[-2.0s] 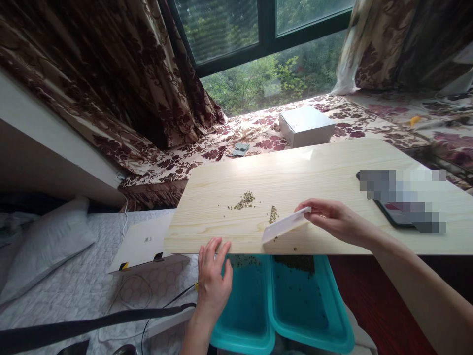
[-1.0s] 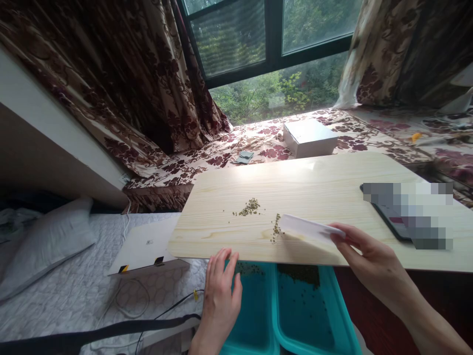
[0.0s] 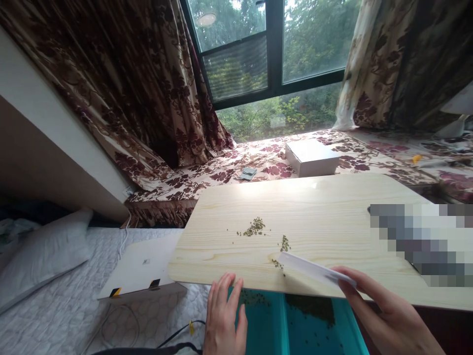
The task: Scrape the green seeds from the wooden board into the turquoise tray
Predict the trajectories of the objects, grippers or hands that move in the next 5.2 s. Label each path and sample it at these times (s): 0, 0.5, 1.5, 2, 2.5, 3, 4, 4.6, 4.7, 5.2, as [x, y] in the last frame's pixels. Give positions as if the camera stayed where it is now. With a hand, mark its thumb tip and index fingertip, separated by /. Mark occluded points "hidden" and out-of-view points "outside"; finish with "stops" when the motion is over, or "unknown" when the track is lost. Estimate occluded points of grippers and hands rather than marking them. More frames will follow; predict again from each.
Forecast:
white plastic scraper: [316, 271] [319, 270] [317, 278] [319, 277] [312, 270] [292, 262] [328, 270] [311, 258] [308, 255] [305, 257]
right hand: [338, 283]/[327, 272] [342, 283]/[331, 273] [343, 289]/[330, 279] [344, 285]/[334, 276] [331, 271]/[321, 266] [310, 255]/[306, 257] [346, 263]/[337, 261] [330, 257]/[323, 256] [326, 254]/[320, 253] [323, 255]/[317, 255]

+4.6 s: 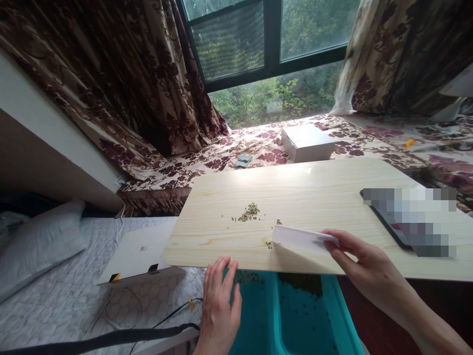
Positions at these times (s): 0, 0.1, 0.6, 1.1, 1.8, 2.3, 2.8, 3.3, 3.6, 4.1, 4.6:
white plastic scraper: [304, 240] [301, 237] [298, 239] [296, 245] [301, 240] [295, 239] [289, 237] [290, 239] [258, 249] [259, 268] [278, 245]
right hand: [322, 238]/[316, 238] [319, 235]/[313, 235] [316, 236]/[310, 237] [316, 243]/[309, 242] [322, 242]/[314, 240] [316, 237]/[306, 236] [309, 235]/[301, 234] [307, 235]/[301, 235] [275, 232]/[265, 233] [264, 239]/[255, 245] [297, 231]/[289, 232]

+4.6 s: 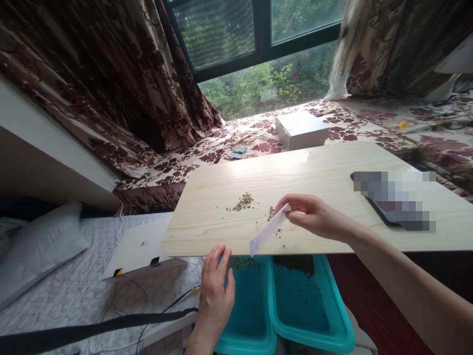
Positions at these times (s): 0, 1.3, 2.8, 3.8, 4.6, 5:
white plastic scraper: [269, 230] [312, 228] [305, 229] [304, 219] [308, 225] [307, 226]
right hand: [287, 216]/[280, 217] [329, 223]/[324, 222] [327, 226]/[320, 221] [323, 214]/[319, 213] [325, 220]/[320, 217] [326, 222]/[320, 219]

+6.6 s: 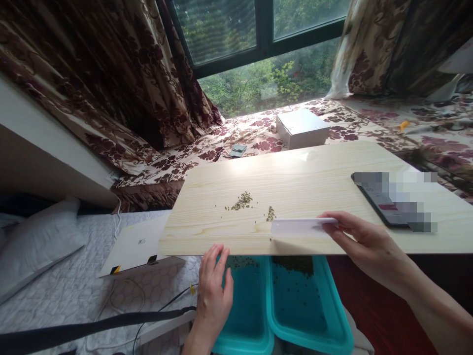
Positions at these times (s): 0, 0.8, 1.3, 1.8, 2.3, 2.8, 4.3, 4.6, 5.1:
white plastic scraper: [303, 228] [296, 229] [318, 218] [303, 216] [316, 226] [316, 236] [313, 238] [308, 235] [302, 234]
right hand: [323, 223]/[317, 221] [313, 224]/[309, 224] [342, 216]/[332, 211] [319, 213]/[314, 212] [331, 221]/[327, 219] [329, 229]/[324, 225] [327, 229]/[324, 225] [321, 228]/[321, 223] [316, 227]/[315, 222]

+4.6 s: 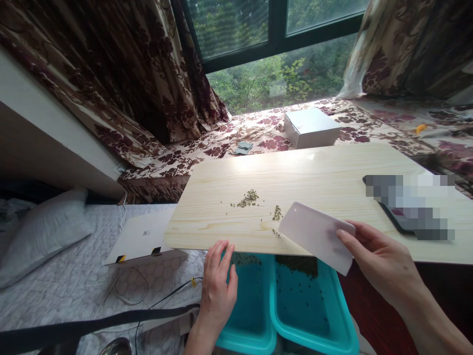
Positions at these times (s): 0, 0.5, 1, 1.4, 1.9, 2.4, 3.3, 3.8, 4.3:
white plastic scraper: [316, 237] [310, 235] [310, 234] [305, 236] [306, 236] [312, 239] [315, 239] [310, 238] [305, 238]
turquoise two-compartment tray: [273, 299] [273, 299] [273, 299] [273, 299] [273, 299] [273, 299] [273, 299] [272, 296] [248, 291]
left hand: [227, 263]/[235, 244] [227, 263]/[236, 243] [227, 263]/[235, 244] [226, 263]/[235, 244] [227, 263]/[235, 244] [227, 263]/[235, 244] [232, 272]/[240, 249] [284, 347]/[279, 301] [249, 330]/[253, 325]
right hand: [331, 230]/[329, 225] [326, 228]/[324, 224] [324, 229]/[321, 223] [319, 231]/[316, 224] [323, 232]/[318, 225] [328, 235]/[326, 231] [330, 234]/[326, 229] [328, 235]/[321, 229] [323, 234]/[317, 231]

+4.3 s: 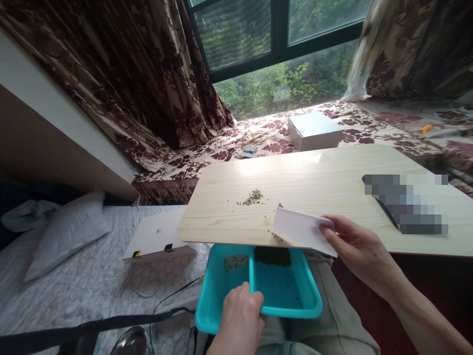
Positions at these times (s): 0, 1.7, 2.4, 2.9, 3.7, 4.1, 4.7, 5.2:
white plastic scraper: [305, 231] hidden [315, 240] [301, 225] [305, 207] [301, 213] [276, 201] [269, 210]
turquoise two-compartment tray: [253, 282] [289, 290] [258, 289] [299, 292] [253, 289] [251, 287] [250, 288] [247, 288]
small pile of green seeds: [280, 206] [280, 206] [280, 206] [280, 209] [280, 213] [278, 221] stops
left hand: [255, 316]/[259, 313] [293, 340]/[289, 329] [265, 331]/[261, 323] [301, 326]/[301, 321] [252, 330]/[252, 322] [250, 329]/[251, 323] [251, 330]/[251, 323] [247, 328]/[249, 324]

